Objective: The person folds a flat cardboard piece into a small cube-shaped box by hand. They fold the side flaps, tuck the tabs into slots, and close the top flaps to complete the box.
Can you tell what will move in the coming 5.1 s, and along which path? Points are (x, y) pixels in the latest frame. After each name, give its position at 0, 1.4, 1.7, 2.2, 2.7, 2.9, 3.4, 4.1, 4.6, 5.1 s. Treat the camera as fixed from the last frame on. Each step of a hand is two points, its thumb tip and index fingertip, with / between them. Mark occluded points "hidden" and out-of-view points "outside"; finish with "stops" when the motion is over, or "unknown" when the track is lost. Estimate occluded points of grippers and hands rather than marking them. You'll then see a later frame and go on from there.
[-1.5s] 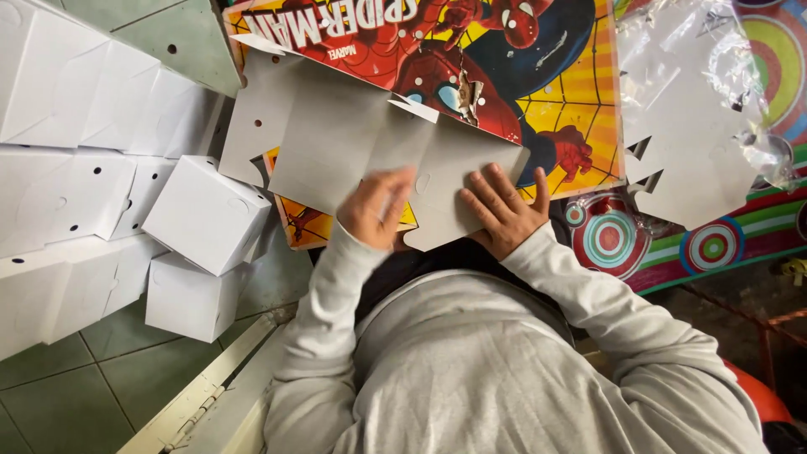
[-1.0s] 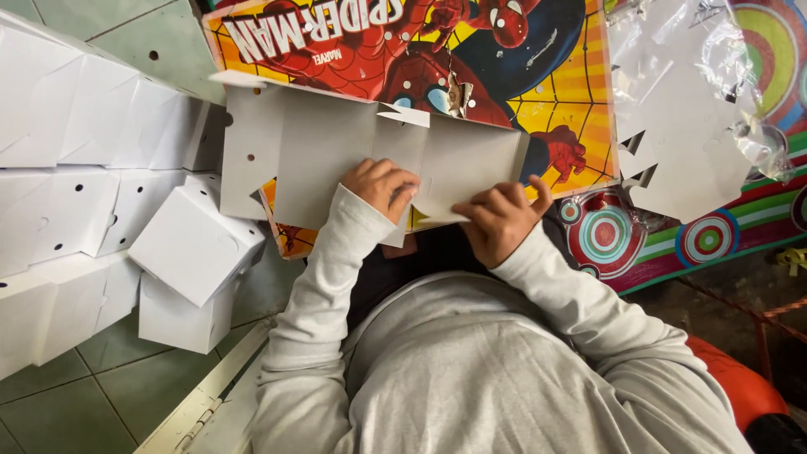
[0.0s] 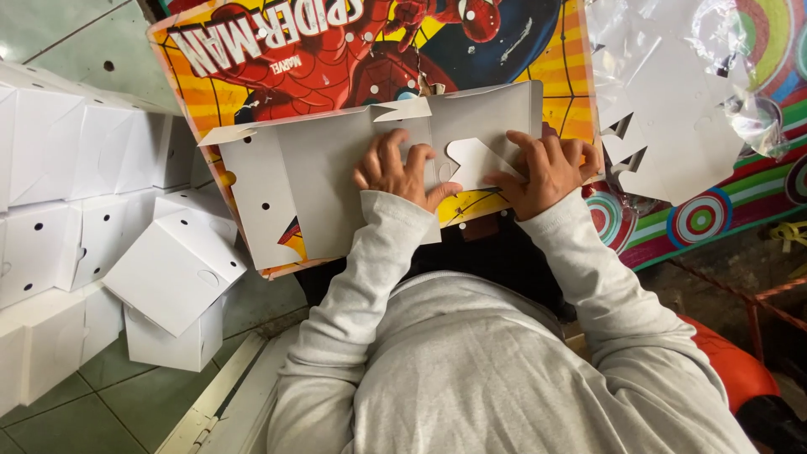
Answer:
white cardboard box blank: (382, 170) (367, 168) (363, 153) (368, 161) (343, 186) (341, 178) (342, 180) (351, 150) (345, 129) (351, 149)
left hand: (458, 183)/(427, 159) (379, 196)/(381, 167) (401, 200)/(384, 152) (398, 183)/(377, 134) (228, 220)/(205, 194) (271, 213)/(245, 194) (269, 219)/(254, 207) (338, 226)/(307, 217) (357, 203)/(286, 157) (317, 214)/(264, 179)
right hand: (484, 173)/(511, 133) (416, 196)/(406, 167) (410, 184)/(409, 107) (410, 215)/(400, 202) (373, 238)/(352, 225) (368, 262)/(339, 221) (401, 225)/(369, 231) (367, 186)/(343, 138) (339, 204)/(319, 153) (342, 197)/(328, 177)

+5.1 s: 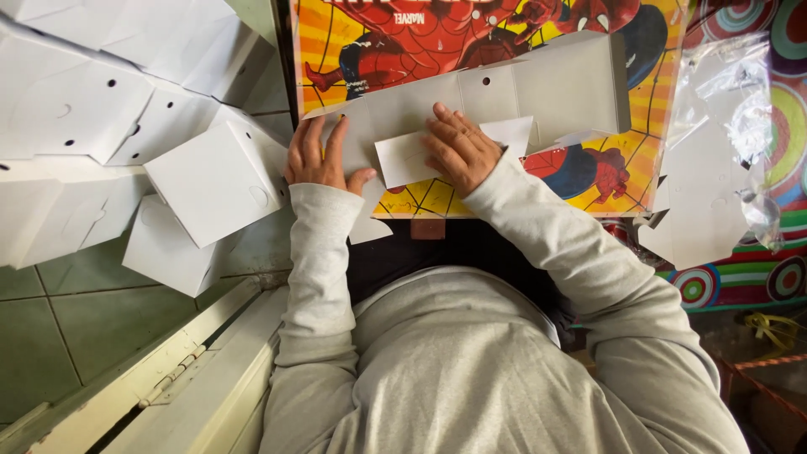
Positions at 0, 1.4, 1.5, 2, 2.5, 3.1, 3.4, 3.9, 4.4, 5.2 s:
white cardboard box blank: (469, 111) (451, 112) (457, 116) (469, 118) (469, 120) (482, 127) (473, 139) (468, 133) (470, 117) (459, 116)
left hand: (375, 174)/(345, 122) (361, 189)/(337, 135) (354, 185)/(339, 134) (359, 166)/(352, 135) (356, 175)/(344, 139) (352, 172)/(329, 141) (336, 177)/(316, 144) (410, 158)/(410, 150) (426, 155)/(422, 152) (433, 162)/(430, 162)
right hand: (420, 161)/(418, 137) (349, 189)/(347, 96) (350, 190)/(349, 100) (394, 233)/(391, 203) (422, 248)/(417, 169) (431, 252)/(440, 179) (445, 265)/(435, 252) (498, 181)/(504, 183) (464, 163)/(465, 172) (426, 169)/(432, 176)

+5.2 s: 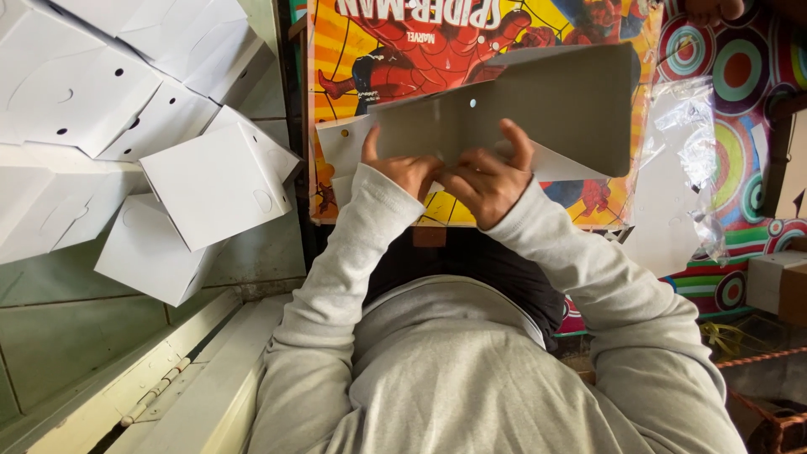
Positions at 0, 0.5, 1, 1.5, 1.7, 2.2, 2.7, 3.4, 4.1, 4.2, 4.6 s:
white cardboard box blank: (472, 126) (468, 114) (470, 106) (483, 109) (494, 111) (509, 112) (518, 109) stops
left hand: (439, 170)/(435, 170) (456, 166)/(443, 172) (468, 168)/(459, 179) (471, 168)/(469, 181) (445, 158)/(459, 130) (384, 171)/(374, 162) (437, 162)/(429, 170) (445, 163)/(436, 169) (427, 175)/(429, 157) (419, 169)/(420, 160) (388, 178)/(387, 173)
right hand: (443, 173)/(446, 180) (471, 159)/(477, 176) (469, 161)/(481, 175) (476, 159)/(478, 173) (479, 161)/(477, 165) (483, 149)/(486, 166) (496, 141)/(488, 167) (475, 144)/(481, 167) (475, 139)/(481, 164) stops

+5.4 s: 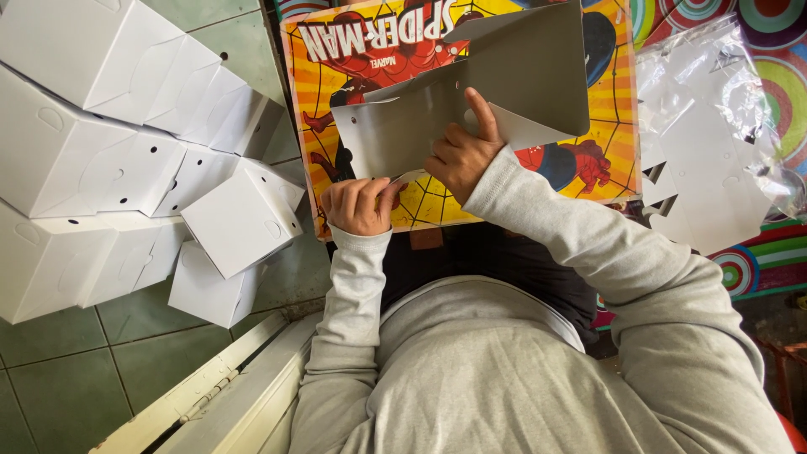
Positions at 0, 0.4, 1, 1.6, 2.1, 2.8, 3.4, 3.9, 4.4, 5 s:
white cardboard box blank: (462, 98) (461, 98) (459, 101) (463, 93) (465, 92) (478, 85) (417, 144) (442, 125) (454, 124) (436, 97)
left hand: (392, 181)/(387, 182) (407, 170)/(393, 187) (397, 167)/(391, 189) (415, 159)/(408, 175) (410, 169)/(400, 174) (433, 169)/(420, 131) (336, 169)/(363, 163) (432, 191)/(440, 168) (447, 194)/(441, 168) (456, 163)/(437, 157)
right hand: (430, 145)/(442, 165) (429, 145)/(441, 166) (429, 147)/(438, 167) (429, 146)/(441, 164) (431, 144)/(443, 161) (437, 139)/(447, 154) (481, 142)/(488, 152) (501, 112)/(495, 127) (470, 186)/(482, 186) (510, 186)/(508, 188)

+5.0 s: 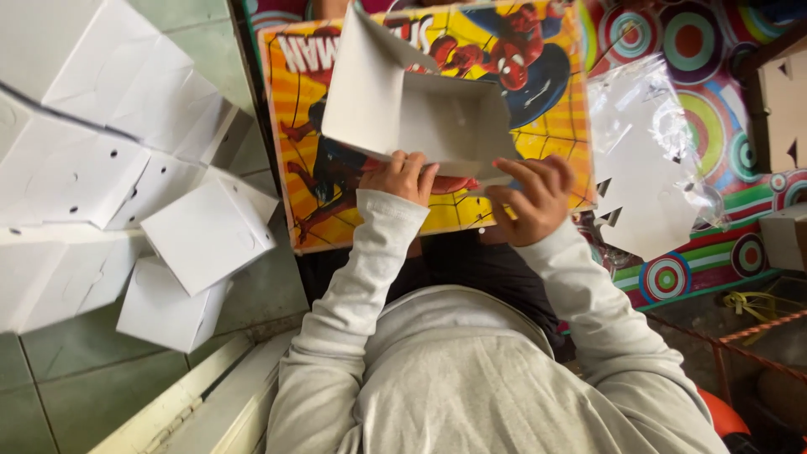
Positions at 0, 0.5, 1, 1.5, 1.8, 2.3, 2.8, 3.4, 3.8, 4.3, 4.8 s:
white cardboard box blank: (422, 107) (416, 104) (406, 108) (423, 96) (417, 98) (426, 94) (436, 92) (445, 86) (447, 90) (438, 89) (430, 84)
left hand: (439, 170)/(421, 165) (419, 165)/(419, 160) (397, 194)/(403, 198) (438, 168)/(431, 152) (435, 161)/(426, 162) (438, 158)/(423, 163) (441, 159)/(429, 160) (446, 160)/(437, 162) (453, 161)/(444, 165) (446, 162)/(438, 163) (445, 154)/(436, 148)
right hand: (493, 191)/(492, 193) (462, 181)/(473, 178) (465, 163)/(479, 161) (465, 162)/(467, 166) (474, 154)/(473, 155) (472, 156)/(475, 158) (480, 157)/(485, 160) (477, 147)/(480, 152) (467, 163)/(473, 168) (469, 159)/(470, 161) (446, 152)/(460, 153)

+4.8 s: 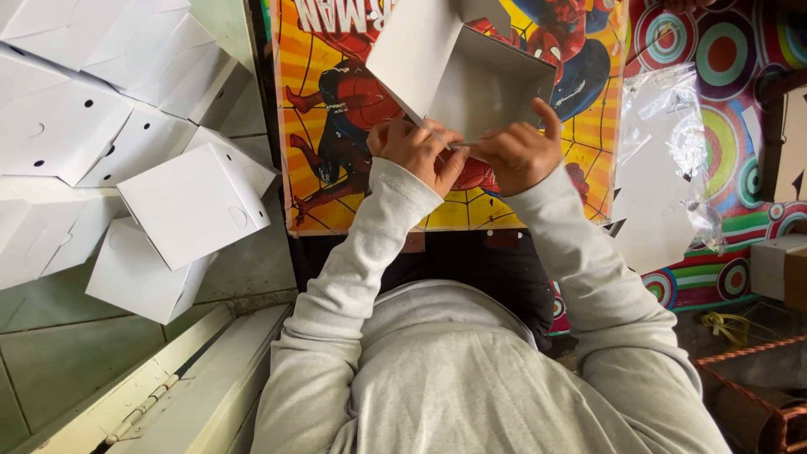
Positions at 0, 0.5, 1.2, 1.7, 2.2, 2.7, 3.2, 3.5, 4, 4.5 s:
white cardboard box blank: (462, 71) (467, 72) (467, 68) (469, 63) (488, 59) (513, 64) (519, 66) (508, 72) (499, 144) (484, 182)
left hand: (469, 153)/(458, 143) (458, 163)/(465, 144) (474, 140)/(461, 140) (472, 133)/(468, 134) (475, 136)/(501, 105) (477, 133)/(515, 105) (457, 157)/(489, 137) (480, 178)/(431, 97) (498, 226)/(443, 154) (499, 257)/(465, 160)
right hand: (467, 148)/(482, 151) (488, 140)/(487, 142) (492, 135)/(491, 144) (480, 139)/(481, 142) (485, 134)/(485, 127) (488, 130)/(489, 118) (476, 154)/(495, 107) (600, 73)/(586, 42) (517, 175)/(518, 147) (492, 217)/(490, 184)

